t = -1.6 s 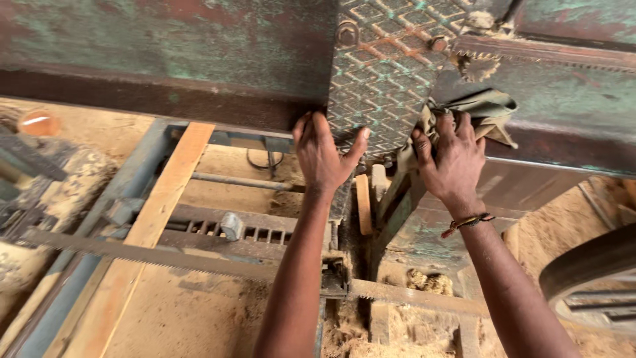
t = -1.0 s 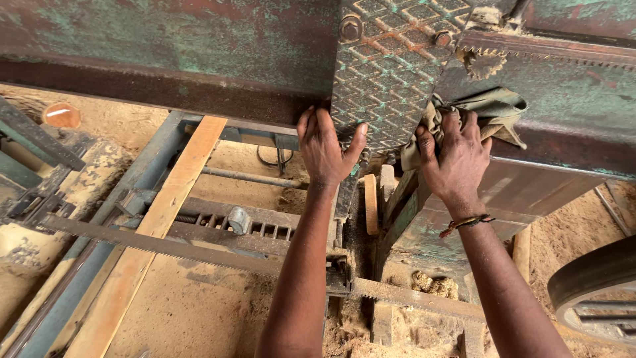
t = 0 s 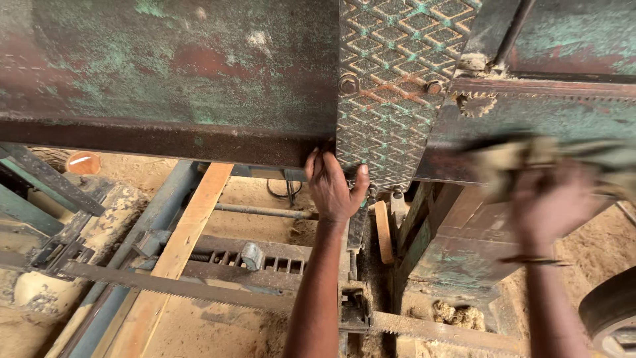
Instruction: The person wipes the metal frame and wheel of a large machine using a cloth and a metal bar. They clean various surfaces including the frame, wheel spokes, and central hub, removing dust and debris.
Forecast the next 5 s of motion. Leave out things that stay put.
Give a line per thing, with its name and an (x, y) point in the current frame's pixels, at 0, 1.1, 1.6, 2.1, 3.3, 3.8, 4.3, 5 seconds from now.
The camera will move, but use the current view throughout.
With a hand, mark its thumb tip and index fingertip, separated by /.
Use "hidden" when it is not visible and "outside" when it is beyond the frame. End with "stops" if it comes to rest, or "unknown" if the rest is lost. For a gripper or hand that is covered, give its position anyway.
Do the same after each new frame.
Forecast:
olive cloth rag: (532, 159) (516, 172) (495, 179) (507, 172) hidden (432, 141) (430, 148) (437, 137)
left hand: (362, 166)/(338, 156) (361, 166)/(339, 166) (361, 165)/(339, 165) (362, 163)/(340, 160) (363, 163)/(342, 154) (362, 163)/(337, 152) (383, 170)/(358, 156) (376, 169)/(351, 155)
right hand: (541, 170)/(553, 161) (528, 174)/(538, 153) (503, 193)/(517, 168) (514, 181)/(552, 162) unknown

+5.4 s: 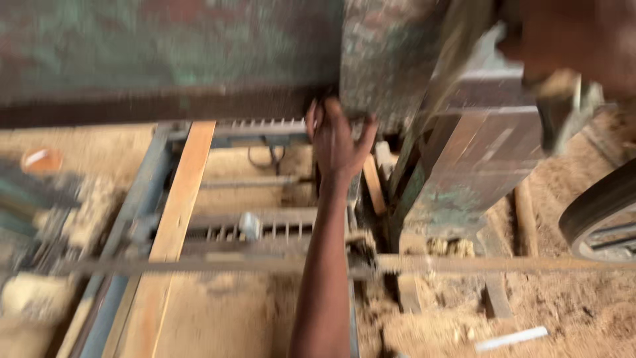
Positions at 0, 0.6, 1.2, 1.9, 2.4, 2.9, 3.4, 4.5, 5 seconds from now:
olive cloth rag: (477, 50) (502, 64) outside (532, 9) (524, 24) (523, 31) (509, 76) (450, 46) (461, 53)
left hand: (374, 119)/(341, 109) (376, 114)/(344, 110) (380, 116)/(343, 105) (384, 116)/(353, 110) (383, 120)/(345, 103) (381, 124)/(352, 119) (366, 97)/(335, 93) (368, 102)/(334, 99) (364, 95)/(344, 98)
right hand: (512, 53)/(529, 28) (492, 31)/(513, 19) (546, 11)/outside outside outside outside (522, 53)/(526, 49) (437, 31)/(427, 26) (467, 60)/(459, 61)

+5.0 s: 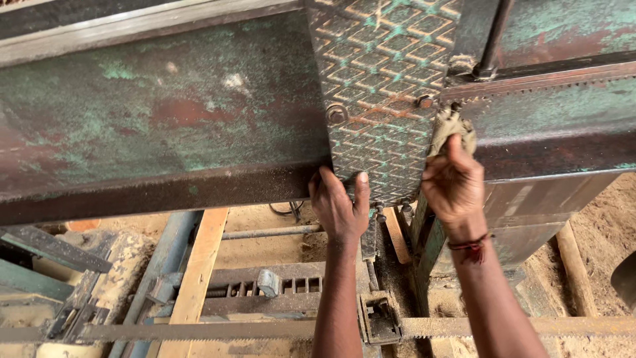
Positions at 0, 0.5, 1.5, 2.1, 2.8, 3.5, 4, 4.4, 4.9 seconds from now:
olive cloth rag: (449, 129) (435, 113) (466, 154) (458, 146) (478, 108) (418, 141) (431, 143) (438, 144) (630, 112)
left hand: (360, 172)/(343, 170) (349, 175)/(331, 171) (347, 171)/(327, 164) (346, 170)/(322, 161) (338, 171)/(311, 161) (341, 173)/(316, 160) (341, 172)/(315, 162) (348, 172)/(312, 163) (348, 171)/(323, 161)
right hand: (456, 135)/(448, 136) (420, 105)/(403, 102) (445, 127)/(432, 126) (462, 118)/(442, 114) (498, 85)/(496, 78) (422, 116)/(419, 115) unknown

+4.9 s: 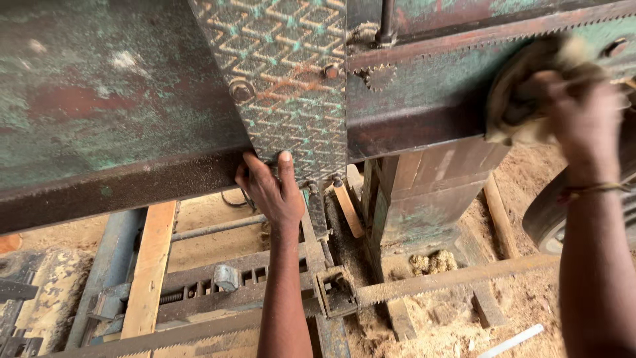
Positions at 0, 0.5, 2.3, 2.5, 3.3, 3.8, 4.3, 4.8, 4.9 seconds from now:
olive cloth rag: (532, 87) (498, 98) hidden outside outside outside (610, 195) outside (621, 171)
left hand: (283, 156)/(260, 147) (274, 161)/(263, 156) (490, 160)/(481, 119) (514, 146)/(501, 108) outside outside outside outside outside
right hand: (598, 54)/(582, 50) (514, 68)/(522, 61) unknown

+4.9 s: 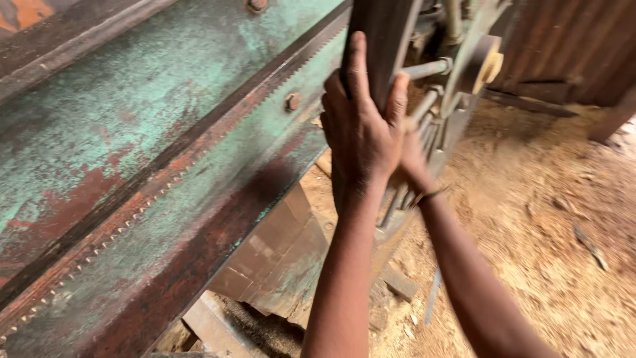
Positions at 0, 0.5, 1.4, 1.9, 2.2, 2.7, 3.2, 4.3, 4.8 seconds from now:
olive cloth rag: (405, 149) (419, 189) (432, 63) (386, 88) (434, 67) (464, 102) (477, 185) (576, 242) (522, 261)
flat metal bar: (433, 295) (433, 295) (433, 295) (433, 295) (433, 295) hidden hidden (477, 204) (491, 242)
left hand: (402, 76)/(356, 40) (406, 82)/(354, 40) (401, 74)/(353, 47) (405, 82)/(355, 61) (405, 85)/(358, 63) (510, 107)/(467, 104) (453, 213)/(463, 196) (536, 241)/(539, 230) (502, 264)/(477, 259)
right hand: (401, 115)/(401, 108) (423, 178)/(417, 159) (445, 61)/(442, 45) (385, 113)/(374, 93) (443, 57)/(439, 61) (480, 110)/(456, 119) (506, 158)/(469, 172) (506, 206)/(487, 196) (541, 233)/(532, 226)

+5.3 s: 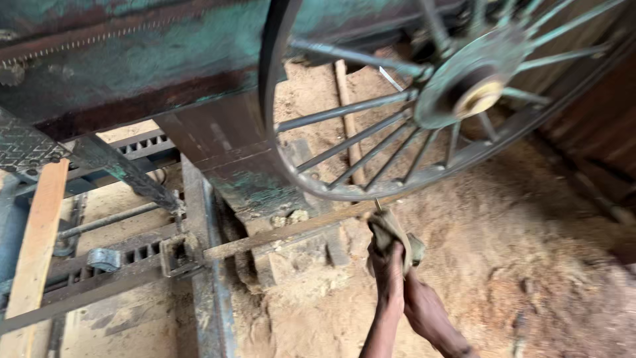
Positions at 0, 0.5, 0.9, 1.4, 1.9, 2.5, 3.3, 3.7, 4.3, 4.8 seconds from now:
olive cloth rag: (394, 239) (314, 189) (370, 152) (411, 82) (421, 45) (419, 58) (420, 63) (417, 59) stops
flat metal bar: (379, 207) (413, 243) (414, 234) (569, 104) (572, 88) (577, 82) (583, 76) (560, 89) (554, 105) (551, 110)
left hand: (394, 242)/(379, 233) (313, 185)/(322, 182) (381, 159)/(364, 155) (418, 93)/(403, 85) (440, 74)/(416, 36) (441, 77)/(405, 66) (446, 76)/(406, 71) (438, 75)/(395, 68) (441, 74)/(400, 68) (440, 75)/(395, 64)
right hand: (400, 292)/(404, 273) (427, 272)/(413, 260) (473, 191)/(441, 172) (527, 75)/(521, 64) (510, 45)/(503, 62) (532, 53)/(532, 48) (535, 47)/(533, 45) (522, 46)/(520, 54) (521, 58)/(521, 65) (520, 56)/(519, 59)

